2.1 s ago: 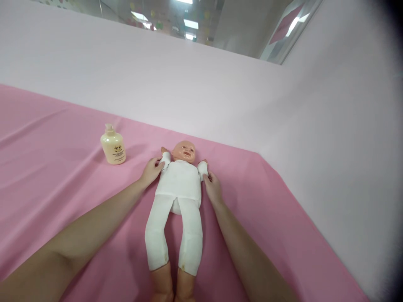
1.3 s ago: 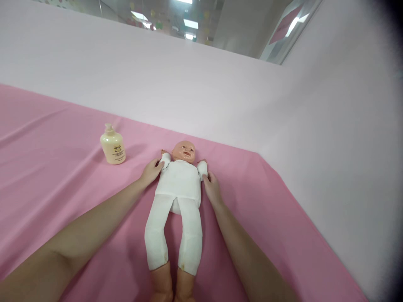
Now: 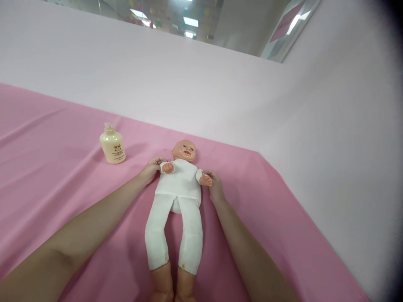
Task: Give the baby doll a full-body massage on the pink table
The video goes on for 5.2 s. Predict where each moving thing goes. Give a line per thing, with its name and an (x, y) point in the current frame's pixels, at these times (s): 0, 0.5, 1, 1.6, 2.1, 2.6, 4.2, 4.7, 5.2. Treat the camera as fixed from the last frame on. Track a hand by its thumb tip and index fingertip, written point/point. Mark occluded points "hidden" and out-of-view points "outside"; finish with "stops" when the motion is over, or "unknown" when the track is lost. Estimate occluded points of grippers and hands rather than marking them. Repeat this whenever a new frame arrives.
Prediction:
left hand: (165, 169)/(165, 163) (167, 163)/(166, 158) (166, 160)/(167, 163) (164, 161)/(163, 167) (162, 163)/(161, 169) (167, 169)/(167, 167) (168, 165)/(167, 165) (164, 166)/(167, 164) (167, 159)/(166, 164)

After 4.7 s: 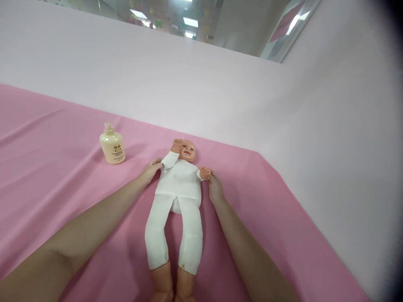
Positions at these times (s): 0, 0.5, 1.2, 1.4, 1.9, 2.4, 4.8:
left hand: (164, 166)/(167, 164) (167, 159)/(166, 164) (167, 160)/(168, 159) (166, 160)/(165, 166) (168, 164)/(167, 163) (171, 171)/(172, 163) (166, 164)/(165, 160)

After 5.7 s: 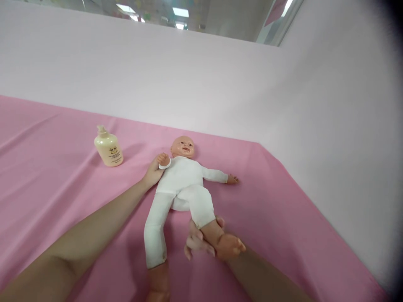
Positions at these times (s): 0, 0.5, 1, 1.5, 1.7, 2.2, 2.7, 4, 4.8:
left hand: (169, 165)/(168, 162) (171, 168)/(172, 161) (160, 156)/(158, 155) (165, 160)/(162, 158) (167, 162)/(165, 158) (171, 169)/(175, 163) (168, 163)/(167, 160) unknown
right hand: (220, 217)/(201, 236) (200, 206)/(177, 212) (191, 264)/(175, 267) (201, 249)/(183, 257) (224, 245)/(206, 265) (205, 187)/(193, 207) (217, 267)/(188, 270) (206, 223)/(188, 231) (207, 290)/(180, 269)

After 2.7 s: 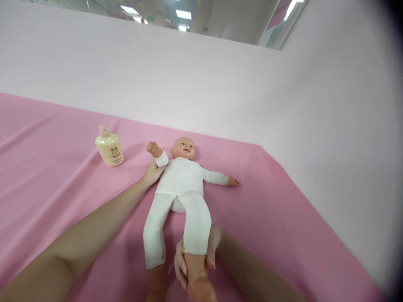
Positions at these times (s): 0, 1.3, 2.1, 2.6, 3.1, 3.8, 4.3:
right hand: (216, 270)/(187, 272) (206, 225)/(187, 232) (206, 292)/(179, 270) (194, 206)/(182, 209) (211, 282)/(184, 278) (202, 299)/(178, 285) (228, 268)/(202, 274)

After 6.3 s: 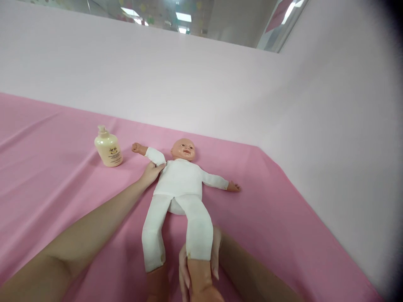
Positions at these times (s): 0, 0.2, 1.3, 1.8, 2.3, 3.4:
left hand: (166, 164)/(165, 163) (168, 164)/(168, 162) (169, 164)/(168, 163) (165, 159)/(164, 160) (172, 173)/(174, 163) (167, 164)/(166, 158)

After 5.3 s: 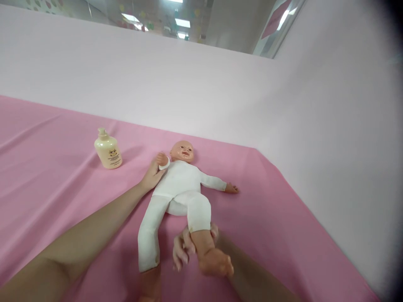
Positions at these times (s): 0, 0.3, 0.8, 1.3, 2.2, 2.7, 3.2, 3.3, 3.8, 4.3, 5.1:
left hand: (166, 167)/(166, 160) (169, 172)/(172, 163) (155, 159)/(155, 156) (170, 175)/(175, 166) (171, 177)/(176, 169) (159, 162)/(158, 159) (170, 174)/(172, 166) (171, 175)/(173, 166) (162, 162)/(162, 158) (172, 176)/(175, 167) (170, 172)/(172, 164)
right hand: (212, 233)/(188, 251) (202, 197)/(191, 215) (198, 251)/(181, 256) (198, 202)/(186, 217) (202, 194)/(189, 217) (187, 238)/(174, 248) (194, 204)/(182, 220) (192, 203)/(180, 220) (194, 254)/(176, 258) (190, 204)/(175, 220) (195, 208)/(181, 226)

